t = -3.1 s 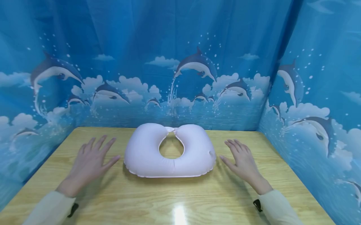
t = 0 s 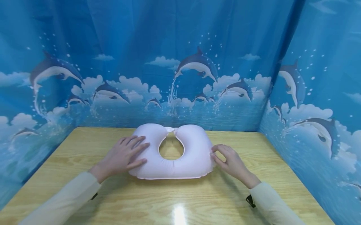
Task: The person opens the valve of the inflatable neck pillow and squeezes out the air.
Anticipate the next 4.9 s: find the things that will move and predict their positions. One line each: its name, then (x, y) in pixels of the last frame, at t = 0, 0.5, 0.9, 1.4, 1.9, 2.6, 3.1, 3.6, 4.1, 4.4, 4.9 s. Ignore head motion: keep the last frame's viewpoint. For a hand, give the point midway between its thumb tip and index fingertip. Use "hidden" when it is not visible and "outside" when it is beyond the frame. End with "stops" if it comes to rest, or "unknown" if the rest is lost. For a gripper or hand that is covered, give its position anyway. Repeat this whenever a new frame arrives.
right hand: (211, 154) (212, 154) (213, 155) (213, 155) (213, 155) (218, 156) (211, 155) (208, 156) (206, 157) (205, 158) (205, 159)

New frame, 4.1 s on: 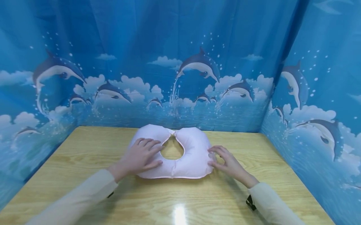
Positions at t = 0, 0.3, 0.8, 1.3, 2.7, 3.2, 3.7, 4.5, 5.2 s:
left hand: (163, 155) (174, 159) (193, 161) (202, 158) (199, 163) (199, 164) (198, 165) (197, 168) (197, 169)
right hand: (208, 158) (207, 159) (206, 160) (206, 161) (205, 164) (204, 165) (204, 166) (203, 168) (202, 169)

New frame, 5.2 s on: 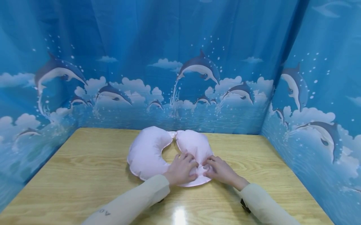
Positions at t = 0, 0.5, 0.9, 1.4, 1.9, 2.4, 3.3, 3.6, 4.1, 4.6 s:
left hand: (197, 171) (197, 172) (197, 172) (196, 171) (182, 159) (163, 141) (161, 146) (161, 146) stops

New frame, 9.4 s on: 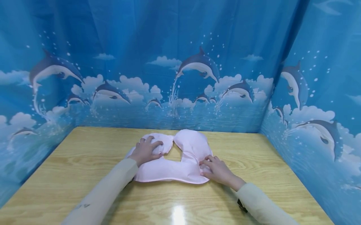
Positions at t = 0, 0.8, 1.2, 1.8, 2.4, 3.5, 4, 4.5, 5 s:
left hand: (163, 149) (163, 152) (165, 149) (165, 152) (164, 152) (162, 163) (163, 161) stops

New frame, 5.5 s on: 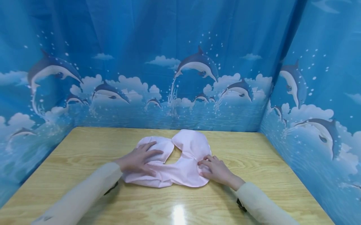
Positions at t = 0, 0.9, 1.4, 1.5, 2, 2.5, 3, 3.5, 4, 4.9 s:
left hand: (159, 163) (156, 169) (157, 166) (158, 165) (159, 162) (158, 161) (153, 164) (148, 171) (151, 168) (156, 161)

